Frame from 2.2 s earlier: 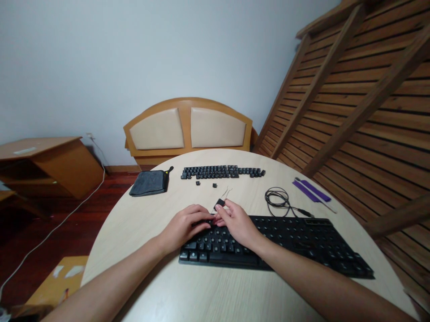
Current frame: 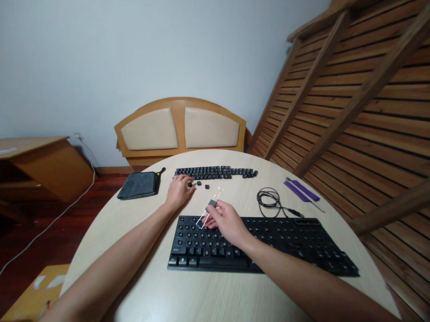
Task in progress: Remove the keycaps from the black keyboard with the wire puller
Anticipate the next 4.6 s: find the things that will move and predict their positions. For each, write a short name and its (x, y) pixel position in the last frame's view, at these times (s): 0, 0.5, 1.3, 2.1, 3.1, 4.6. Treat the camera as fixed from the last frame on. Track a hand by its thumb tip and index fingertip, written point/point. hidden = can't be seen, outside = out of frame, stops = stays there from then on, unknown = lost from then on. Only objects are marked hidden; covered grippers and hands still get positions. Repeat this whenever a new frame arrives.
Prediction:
wire keycap puller: (212, 205) (212, 205) (210, 206) (193, 220) (195, 222) (202, 217)
left hand: (194, 187)/(194, 182) (190, 185)/(192, 183) (189, 185)/(190, 180) (176, 254)/(181, 240) (178, 254)/(178, 249) (177, 252)/(181, 250)
right hand: (205, 204)/(207, 212) (204, 205)/(207, 213) (204, 206)/(208, 215) (189, 226)/(190, 224) (190, 226)/(188, 228) (193, 216)/(194, 222)

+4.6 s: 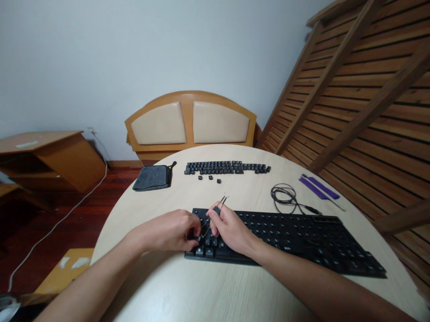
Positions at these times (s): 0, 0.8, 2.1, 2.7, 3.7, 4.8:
wire keycap puller: (216, 211) (217, 206) (224, 209) (223, 210) (215, 219) (212, 221)
wide black keycap: (192, 237) (188, 176) hidden hidden (188, 176) (188, 176)
left hand: (194, 243)/(197, 242) (188, 180)/(192, 178) (196, 179)/(198, 175) (199, 178)/(200, 175) (200, 251)/(207, 231) (207, 247)/(206, 235)
right hand: (208, 210)/(208, 216) (209, 207)/(209, 214) (215, 209)/(214, 214) (214, 210)/(213, 216) (209, 221)/(205, 229) (206, 228)/(209, 233)

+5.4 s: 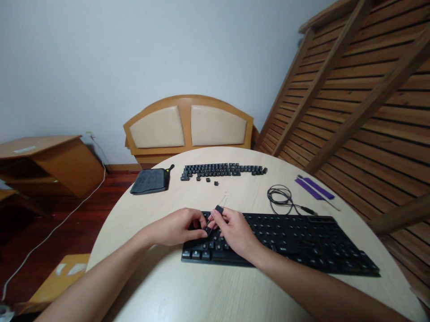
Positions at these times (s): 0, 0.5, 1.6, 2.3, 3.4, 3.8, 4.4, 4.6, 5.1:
wire keycap puller: (218, 210) (224, 203) (226, 203) (226, 204) (225, 204) (221, 211) (217, 226) (215, 232) (217, 224)
black keycap: (208, 231) (212, 221) (216, 218) (192, 175) (190, 177) stops
left hand: (207, 236)/(206, 232) (210, 224)/(212, 220) (212, 226)/(218, 224) (195, 177)/(197, 176) (192, 179)/(193, 177) (202, 187)/(201, 182) (202, 244)/(211, 225) (204, 255)/(212, 227) (211, 254)/(211, 232)
right hand: (211, 211)/(208, 221) (215, 203)/(213, 212) (216, 203)/(214, 214) (217, 202)/(214, 213) (217, 203)/(213, 214) (214, 210)/(212, 219) (210, 231)/(215, 242) (208, 239)/(211, 247) (211, 231)/(215, 241)

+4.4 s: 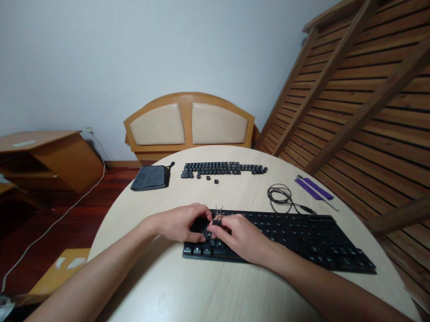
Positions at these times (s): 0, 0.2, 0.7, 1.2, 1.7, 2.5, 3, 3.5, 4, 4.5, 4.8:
wire keycap puller: (217, 223) (215, 229) (217, 221) (225, 209) (233, 199) (233, 201) (233, 202) (235, 198) (236, 202) stops
black keycap: hidden hidden hidden (215, 229) (218, 215) (222, 219) (222, 221) (206, 186) (193, 174) stops
left hand: (202, 240)/(211, 223) (204, 251)/(212, 224) (211, 251)/(211, 229) (217, 238)/(212, 227) (220, 221)/(216, 215) (221, 225)/(223, 219) (221, 226)/(225, 220) (207, 190)/(206, 185) (195, 177)/(196, 174) stops
right hand: (211, 228)/(214, 239) (209, 236)/(211, 243) (211, 228)/(215, 238) (216, 209)/(213, 220) (225, 198)/(217, 206) (223, 200)/(217, 209) (223, 201)/(218, 210) (224, 198)/(221, 206) (226, 202)/(222, 211) stops

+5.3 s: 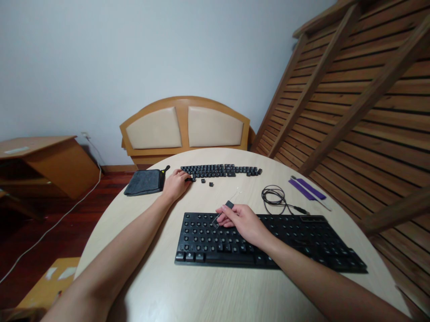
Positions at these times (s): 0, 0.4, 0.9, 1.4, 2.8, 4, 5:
wire keycap puller: (228, 205) (228, 205) (228, 206) (226, 216) (236, 223) hidden (239, 209)
left hand: (190, 181)/(192, 179) (189, 181)/(192, 179) (190, 181)/(193, 179) (190, 181)/(193, 178) (225, 258)/(225, 240) (232, 255)/(225, 243) (227, 232)/(226, 226)
right hand: (219, 205)/(217, 217) (219, 204)/(216, 215) (219, 205)/(216, 215) (217, 219)/(215, 226) (228, 230)/(234, 241) unknown

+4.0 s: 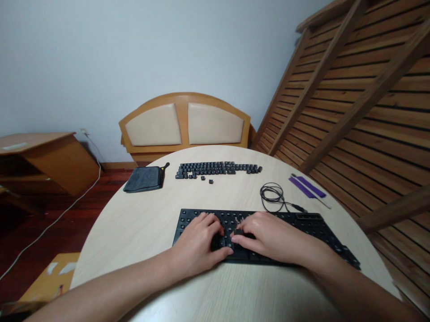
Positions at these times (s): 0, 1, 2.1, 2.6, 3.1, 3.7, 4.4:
black keycap: hidden (224, 223) (223, 226) (223, 226) (218, 200) (214, 182) (211, 181)
left hand: (231, 251)/(224, 240) (226, 229)/(225, 223) (221, 228)/(223, 223) (222, 229)/(228, 224) (224, 233)/(229, 228) (214, 184)/(217, 182) (215, 184)/(216, 181)

